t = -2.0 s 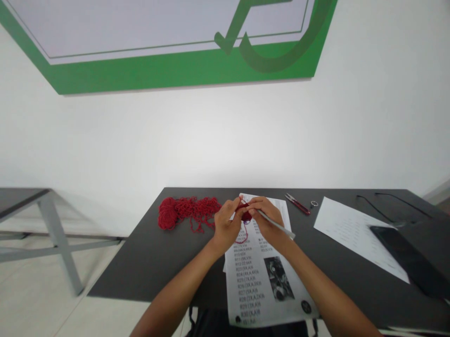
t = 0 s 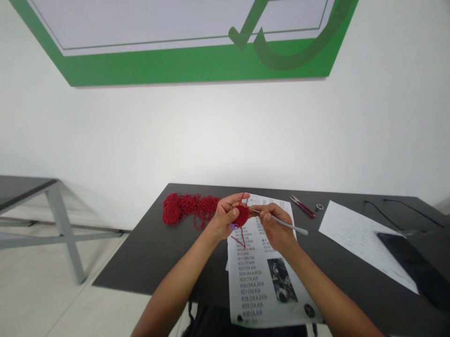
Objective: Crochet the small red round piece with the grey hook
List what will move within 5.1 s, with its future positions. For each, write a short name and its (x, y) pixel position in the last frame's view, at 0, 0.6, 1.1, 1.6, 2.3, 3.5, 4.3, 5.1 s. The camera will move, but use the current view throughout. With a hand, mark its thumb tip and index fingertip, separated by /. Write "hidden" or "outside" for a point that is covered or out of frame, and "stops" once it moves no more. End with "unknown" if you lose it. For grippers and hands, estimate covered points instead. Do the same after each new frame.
grey crochet hook: (281, 222) (281, 227) (283, 224) (273, 213) (286, 221) (291, 207) (295, 208) (269, 240)
small red round crochet piece: (240, 216) (239, 215) (238, 214) (246, 216) (255, 213) (260, 218) (258, 218) (255, 217)
left hand: (239, 211)/(247, 196) (235, 209)/(245, 197) (235, 208)/(243, 199) (244, 213)/(251, 201) (255, 209)/(252, 197) (261, 215)/(256, 198) (259, 213)/(254, 199) (256, 210)/(257, 202)
right hand: (264, 215)/(260, 217) (261, 218)/(259, 219) (265, 214)/(260, 218) (269, 204)/(265, 210) (262, 207)/(258, 206) (269, 203)/(264, 206) (274, 204)/(269, 209) (256, 219)/(251, 215)

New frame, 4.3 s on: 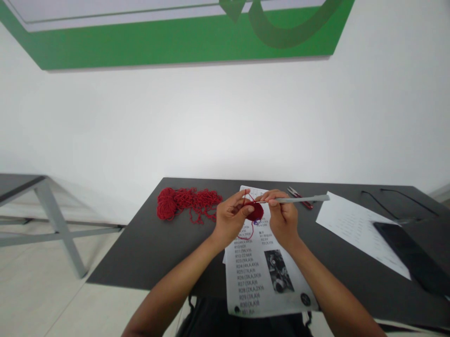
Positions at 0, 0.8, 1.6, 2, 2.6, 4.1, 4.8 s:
grey crochet hook: (292, 200) (266, 234) (267, 224) (277, 201) (278, 221) (278, 212) (284, 211)
small red round crochet piece: (255, 212) (251, 210) (239, 199) (250, 208) (244, 211) (237, 208) (251, 208)
left hand: (255, 207)/(250, 192) (252, 203)/(253, 195) (238, 194)/(241, 188) (248, 202)/(249, 196) (246, 200)/(245, 192) (234, 199)/(240, 194) (252, 204)/(248, 192)
right hand: (270, 198)/(266, 202) (252, 213)/(246, 209) (248, 207)/(245, 203) (264, 196)/(257, 200) (253, 208)/(248, 206) (264, 204)/(259, 209) (261, 200)/(258, 199)

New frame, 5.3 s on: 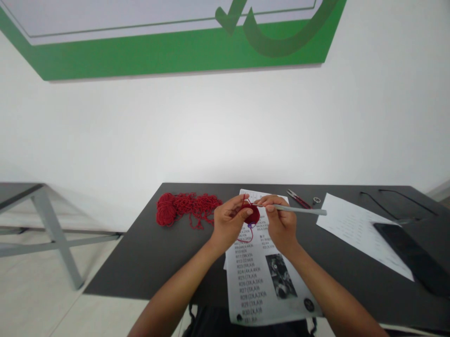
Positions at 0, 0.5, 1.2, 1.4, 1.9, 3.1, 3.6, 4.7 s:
grey crochet hook: (290, 209) (291, 223) (278, 226) (273, 227) (267, 231) (281, 219) (273, 231) (278, 226)
small red round crochet piece: (251, 213) (250, 213) (247, 212) (243, 210) (241, 207) (248, 211) (243, 213) (236, 212)
left hand: (253, 209)/(248, 197) (250, 208)/(250, 198) (249, 205)/(248, 194) (245, 203)/(244, 191) (240, 203)/(245, 190) (246, 206)/(246, 194) (244, 202)/(246, 195) (235, 204)/(238, 193)
right hand: (267, 203)/(263, 207) (260, 211)/(257, 212) (254, 212)/(248, 207) (250, 212)/(248, 212) (247, 213)/(243, 210) (256, 208)/(248, 210) (250, 213)/(244, 210) (258, 218)/(253, 218)

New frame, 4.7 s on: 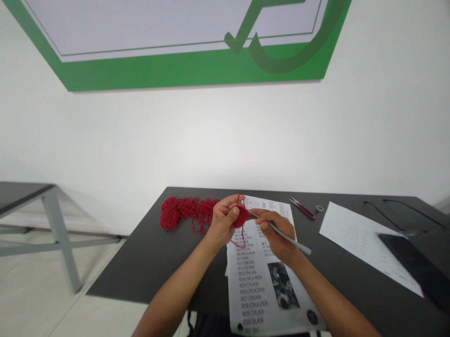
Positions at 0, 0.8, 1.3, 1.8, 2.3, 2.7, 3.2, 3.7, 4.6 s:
grey crochet hook: (281, 232) (287, 216) (292, 217) (293, 224) (283, 241) (270, 246) (272, 232) (277, 227) (282, 218)
small red round crochet piece: (240, 217) (250, 218) (251, 220) (251, 220) (250, 217) (252, 215) (242, 209) (242, 210) (248, 214)
left hand: (239, 209)/(242, 199) (253, 213)/(249, 200) (256, 214)/(252, 201) (255, 215)/(249, 200) (253, 215)/(251, 202) (255, 213)/(251, 201) (242, 204)/(242, 194) (241, 203)/(242, 195) (247, 211)/(248, 200)
right hand: (261, 224)/(256, 224) (262, 209)/(260, 208) (269, 211)/(264, 213) (267, 215)/(262, 216) (258, 222)/(254, 218) (254, 223)/(250, 216) (250, 216)/(248, 215) (256, 213)/(249, 208) (263, 207)/(257, 209)

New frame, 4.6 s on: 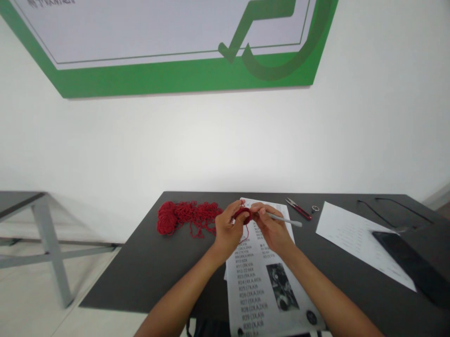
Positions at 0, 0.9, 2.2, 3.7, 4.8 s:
grey crochet hook: (278, 219) (274, 232) (280, 222) (266, 247) (272, 229)
left hand: (244, 213)/(245, 203) (242, 211)/(242, 201) (250, 215)/(247, 203) (251, 218)/(248, 203) (238, 205)/(237, 197)
right hand: (260, 209)/(254, 211) (253, 223)/(250, 225) (257, 212)/(254, 210) (252, 225)/(245, 216) (253, 217)/(247, 215)

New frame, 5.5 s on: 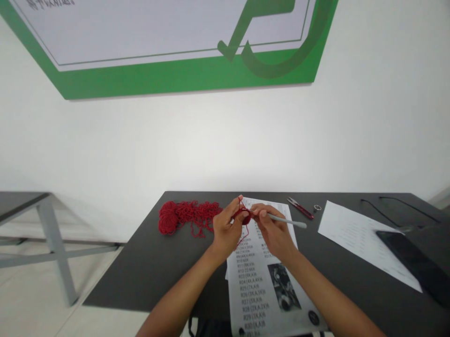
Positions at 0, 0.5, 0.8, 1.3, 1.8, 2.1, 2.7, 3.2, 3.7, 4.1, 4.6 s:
grey crochet hook: (281, 220) (279, 225) (278, 227) (279, 231) (281, 232) (277, 219) (287, 212) (292, 221) (293, 229) (292, 227) (269, 249)
left hand: (245, 212)/(242, 198) (249, 212)/(248, 200) (244, 210)/(245, 197) (237, 209)/(240, 193) (235, 209)/(241, 196) (240, 211)/(244, 199) (251, 214)/(246, 198) (251, 214)/(247, 197) (251, 214)/(248, 198) (250, 214)/(245, 197) (247, 212)/(245, 198)

